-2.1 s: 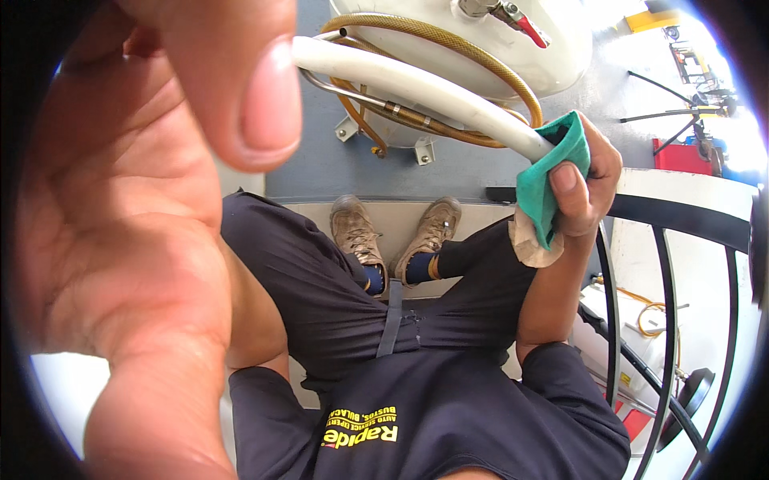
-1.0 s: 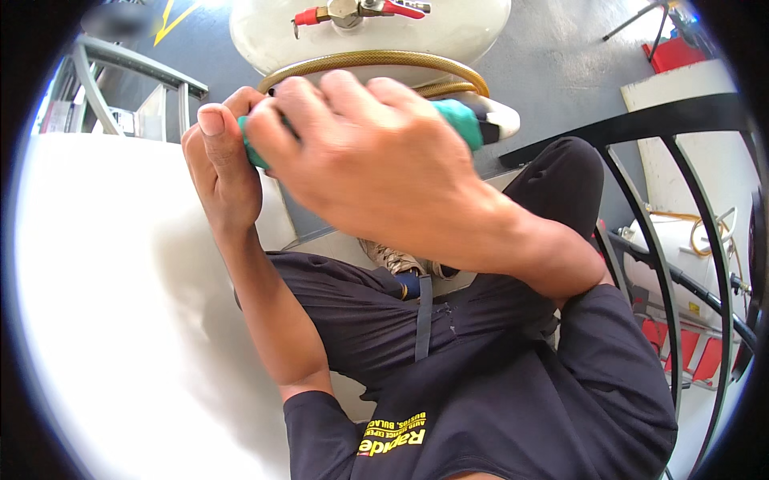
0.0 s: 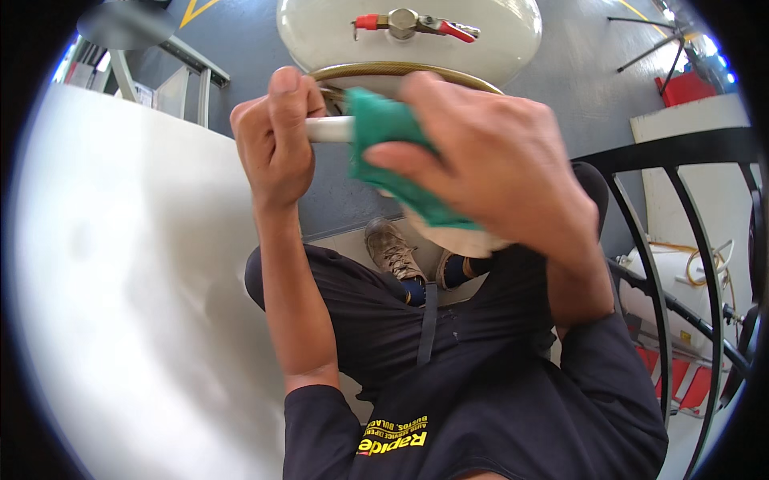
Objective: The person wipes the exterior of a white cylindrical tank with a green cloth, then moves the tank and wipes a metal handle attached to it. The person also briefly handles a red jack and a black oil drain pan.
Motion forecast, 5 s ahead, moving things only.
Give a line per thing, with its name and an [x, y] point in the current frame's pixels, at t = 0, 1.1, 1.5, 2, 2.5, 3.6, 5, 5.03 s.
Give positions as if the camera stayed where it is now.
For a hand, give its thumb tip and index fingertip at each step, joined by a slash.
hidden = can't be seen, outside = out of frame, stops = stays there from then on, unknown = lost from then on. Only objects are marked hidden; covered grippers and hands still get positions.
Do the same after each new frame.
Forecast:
green, black and beige cleaning cloth: [402, 162] [546, 150] [393, 177] [508, 158] [353, 174] [500, 196] [484, 197] [483, 195]
left hand: [279, 67]/[302, 123] [290, 58]/[301, 120] [261, 74]/[286, 106] [270, 78]/[279, 129] [237, 95]/[305, 130] [272, 102]/[327, 143] [242, 127]/[351, 104] [254, 120]/[358, 105]
right hand: [384, 148]/[426, 110] [559, 117]/[518, 104] [332, 105]/[382, 123] [516, 144]/[495, 122] [335, 142]/[390, 130] [478, 181]/[486, 142] [465, 167]/[487, 143] [470, 165]/[488, 143]

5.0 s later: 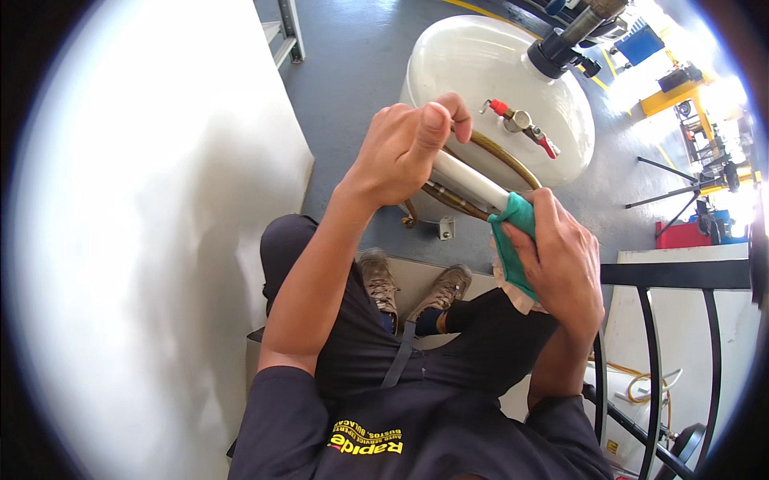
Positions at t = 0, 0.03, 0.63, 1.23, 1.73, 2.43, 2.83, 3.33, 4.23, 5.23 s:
green, black and beige cleaning cloth: [512, 246] [511, 244] [551, 250] [478, 186] [542, 241] [512, 196] [371, 113] [367, 134] [392, 139] [376, 126]
left hand: [429, 106]/[451, 137] [442, 109]/[455, 141] [436, 101]/[424, 149] [401, 72]/[398, 136] [414, 78]/[399, 141] [538, 263]/[582, 209] [384, 130]/[372, 104] [397, 128]/[388, 119] [388, 130]/[370, 113] [399, 131]/[373, 117]
right hand: [508, 219]/[529, 209] [511, 220]/[529, 209] [548, 233]/[543, 216] [427, 169]/[463, 156] [554, 196]/[528, 201] [529, 156]/[521, 138] [537, 164]/[520, 171] [531, 179]/[530, 183] [519, 189]/[520, 183] [530, 186]/[527, 178]

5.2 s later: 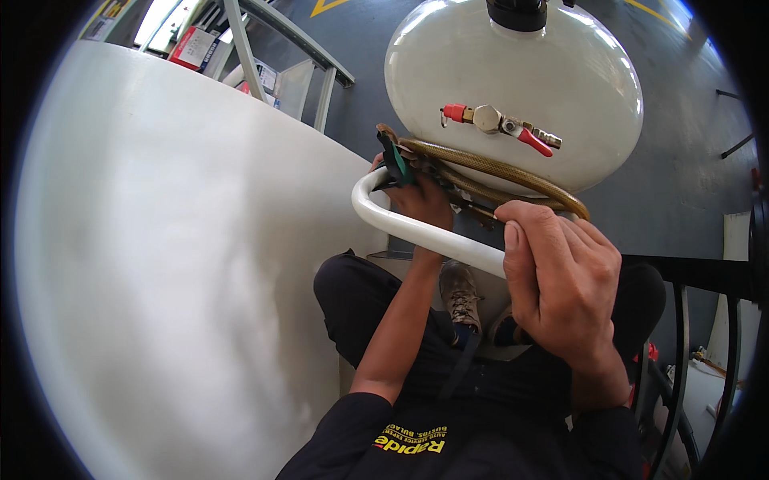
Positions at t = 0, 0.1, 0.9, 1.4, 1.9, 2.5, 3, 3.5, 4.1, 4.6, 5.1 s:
green, black and beige cleaning cloth: [394, 162] [387, 159] [387, 166] [386, 163] [396, 169] [395, 205] [368, 190] [360, 200] [372, 199] [370, 204] [397, 186]
left hand: [419, 159]/[389, 154] [400, 158]/[372, 159] [404, 155]/[367, 158] [407, 157]/[369, 160] [423, 163]/[394, 166] [399, 205]/[386, 195] [383, 183]/[343, 176] [382, 194]/[354, 186] [372, 190]/[347, 189] [388, 192]/[353, 184] [409, 185]/[381, 171]
right hand: [516, 224]/[511, 213] [519, 224]/[513, 213] [502, 231]/[510, 216] [504, 233]/[509, 217] [517, 229]/[509, 217] [505, 231]/[509, 220] [515, 225]/[509, 218] [520, 231]/[513, 219] stops

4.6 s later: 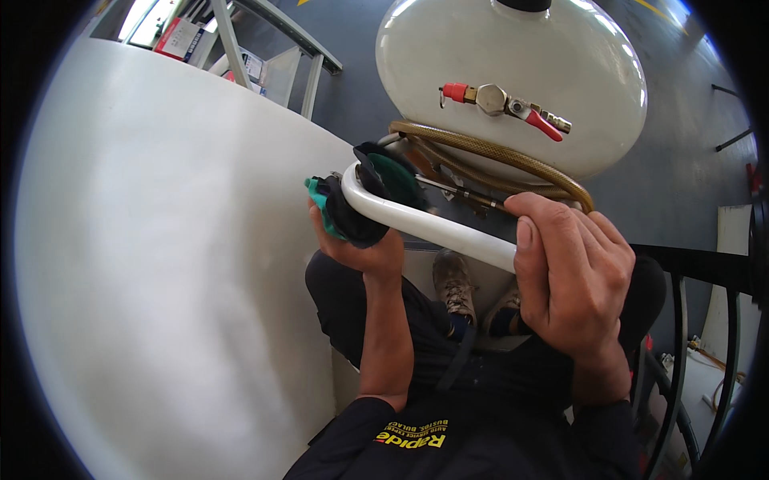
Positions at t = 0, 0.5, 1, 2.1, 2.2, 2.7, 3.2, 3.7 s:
green, black and beige cleaning cloth: [364, 192] [391, 173] [394, 169] [394, 160] [370, 180] [366, 171] [379, 170] [363, 187]
left hand: [383, 179]/[345, 171] [405, 172]/[374, 158] [382, 153]/[370, 158] [390, 158]/[378, 157] [376, 170]/[354, 167] [385, 162]/[357, 151] [375, 148]/[367, 150] [368, 174]/[344, 167]

